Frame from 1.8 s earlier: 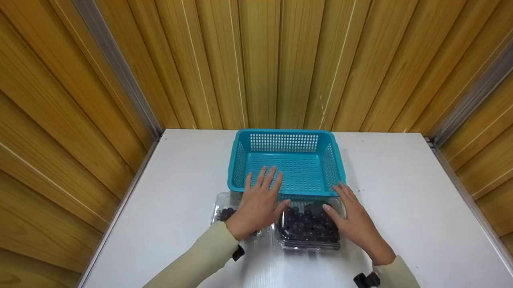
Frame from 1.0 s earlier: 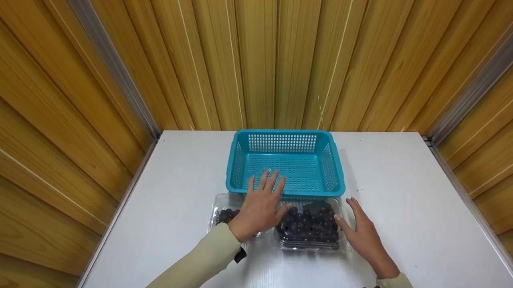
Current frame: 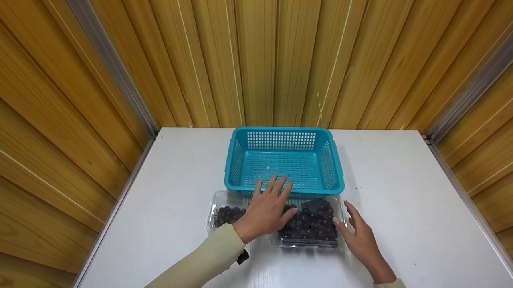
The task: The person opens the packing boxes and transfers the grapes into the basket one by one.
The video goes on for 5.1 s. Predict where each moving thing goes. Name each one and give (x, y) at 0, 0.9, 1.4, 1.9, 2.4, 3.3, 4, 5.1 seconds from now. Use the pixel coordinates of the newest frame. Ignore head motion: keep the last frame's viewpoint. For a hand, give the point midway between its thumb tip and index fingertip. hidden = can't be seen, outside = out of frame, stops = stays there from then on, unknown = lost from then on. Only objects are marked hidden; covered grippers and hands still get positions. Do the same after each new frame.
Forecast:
left hand: (299, 198) (308, 214) (312, 226) stops

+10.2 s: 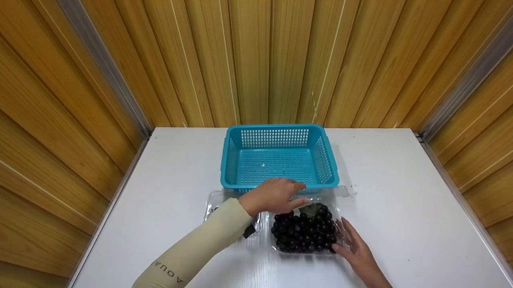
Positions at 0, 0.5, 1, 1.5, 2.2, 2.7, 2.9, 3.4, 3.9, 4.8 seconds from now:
left hand: (313, 198) (313, 194) (313, 191) (313, 186) (314, 178) (313, 176) (312, 177) (312, 176) (311, 174) (318, 177)
right hand: (342, 231) (344, 232) (345, 234) (345, 236) (346, 238) (347, 240) (346, 240) (347, 240) (347, 241) (350, 237)

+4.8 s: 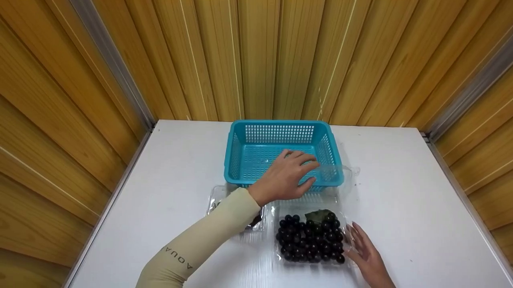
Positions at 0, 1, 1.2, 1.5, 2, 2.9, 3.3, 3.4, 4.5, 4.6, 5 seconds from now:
left hand: (323, 175) (332, 187) (332, 190) (333, 194) (330, 201) (330, 208) (331, 212) (330, 212) (331, 226) (332, 228) (332, 232)
right hand: (353, 235) (351, 228) (352, 227) (351, 225) stops

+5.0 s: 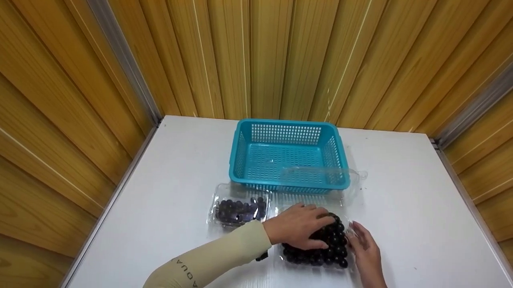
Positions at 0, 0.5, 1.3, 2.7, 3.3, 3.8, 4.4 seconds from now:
left hand: (336, 236) (334, 243) (334, 247) (333, 253) stops

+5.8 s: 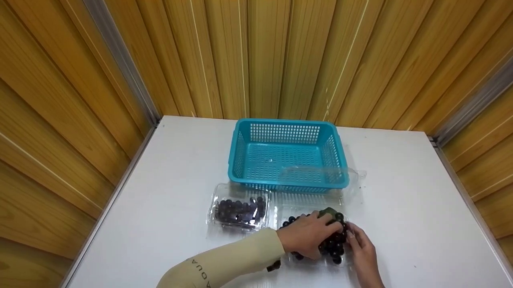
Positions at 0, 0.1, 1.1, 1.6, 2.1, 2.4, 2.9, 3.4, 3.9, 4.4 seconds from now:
bunch of dark grapes with green leaf: (317, 236) (317, 235) (323, 221) (323, 216) (324, 213) (324, 212) (324, 209) (324, 205) (321, 199) (320, 195)
left hand: (334, 246) (334, 245) (341, 232) (340, 229) (340, 226) (339, 224) (340, 221) (342, 217) (338, 211) (336, 207)
right hand: (353, 228) (353, 228) (354, 227) (356, 229) (365, 232) (369, 227) (369, 218) (370, 210) (368, 206) (368, 204)

